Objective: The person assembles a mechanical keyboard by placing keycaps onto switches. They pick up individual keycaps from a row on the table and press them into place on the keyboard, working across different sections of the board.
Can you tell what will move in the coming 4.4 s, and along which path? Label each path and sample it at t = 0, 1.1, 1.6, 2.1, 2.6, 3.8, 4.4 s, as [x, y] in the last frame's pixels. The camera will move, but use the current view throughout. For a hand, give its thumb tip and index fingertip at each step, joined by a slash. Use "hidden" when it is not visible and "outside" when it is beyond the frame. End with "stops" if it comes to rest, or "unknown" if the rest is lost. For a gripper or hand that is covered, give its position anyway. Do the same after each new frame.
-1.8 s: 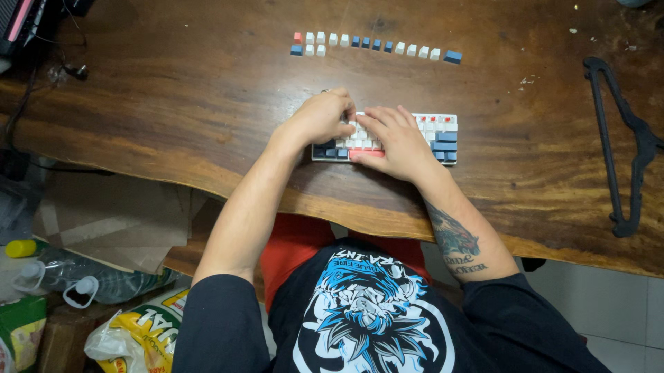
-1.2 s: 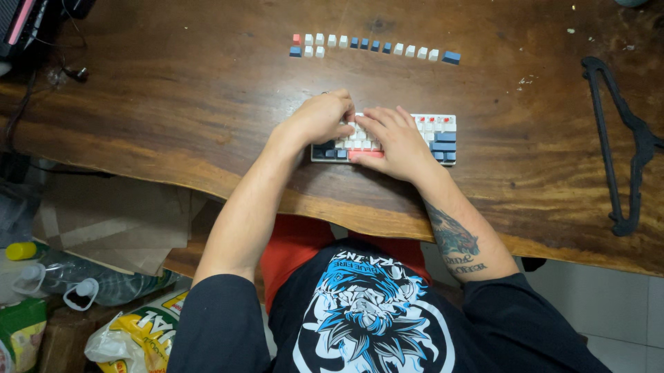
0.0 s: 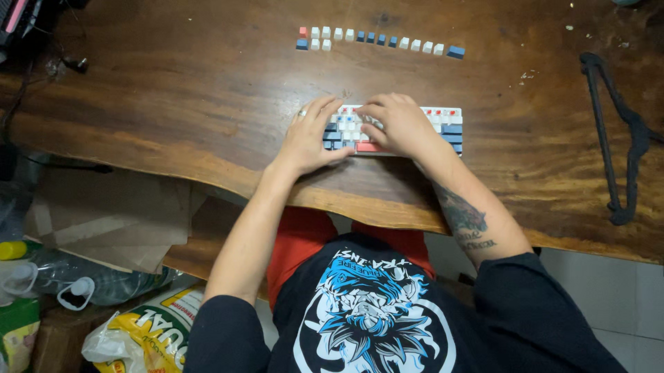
white keycap: hidden [347, 73] [337, 46] [341, 52] stops
left hand: [349, 152]/[340, 102] [347, 153]/[332, 104] [348, 154]/[332, 104] [349, 153]/[333, 105] [354, 145]/[344, 107] [399, 137]/[405, 105] [369, 139]/[366, 123]
right hand: [364, 130]/[360, 113] [351, 78]/[356, 69] [339, 46]/[344, 42] [358, 59]/[360, 47] [407, 128]/[409, 113] [395, 138]/[395, 123] [394, 138]/[394, 122]

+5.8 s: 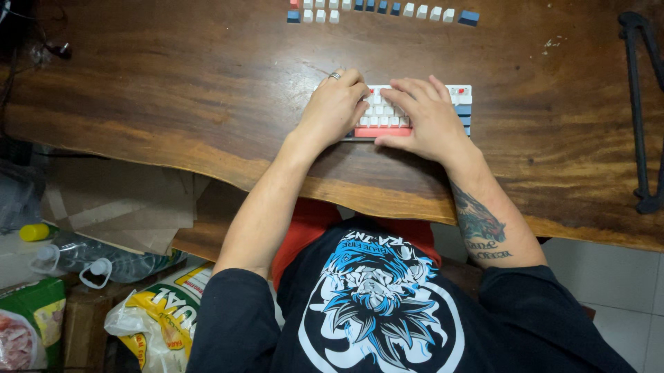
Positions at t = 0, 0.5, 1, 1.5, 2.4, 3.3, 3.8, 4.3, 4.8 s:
white keycap: hidden hidden hidden hidden hidden [356, 70] [344, 13] stops
left hand: [366, 105]/[365, 95] [367, 106]/[365, 95] [363, 107]/[361, 95] [362, 107]/[361, 95] [361, 127]/[354, 87] [341, 134]/[319, 86] stops
right hand: [380, 145]/[385, 94] [378, 146]/[385, 94] [378, 146]/[383, 94] [377, 147]/[383, 94] [377, 137]/[385, 93] [363, 74]/[371, 63] [350, 14]/[356, 8] [352, 17]/outside [398, 79]/[401, 56]

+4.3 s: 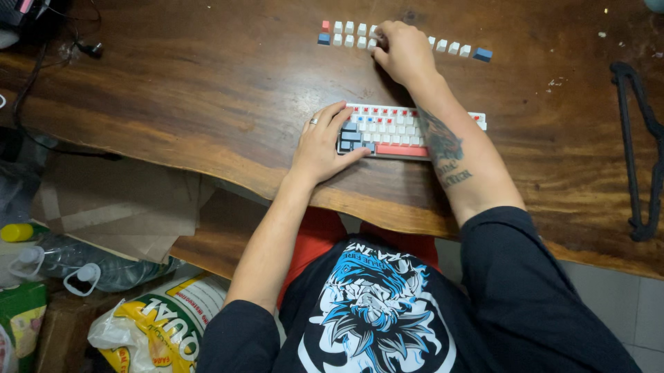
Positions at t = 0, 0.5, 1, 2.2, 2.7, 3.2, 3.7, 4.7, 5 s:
right hand: [376, 51]/[381, 36] [419, 108]/[421, 89] [410, 129]/[412, 113] [403, 132]/[401, 120] [403, 128]/[405, 118] [401, 129]/[408, 117] [400, 130]/[406, 117] stops

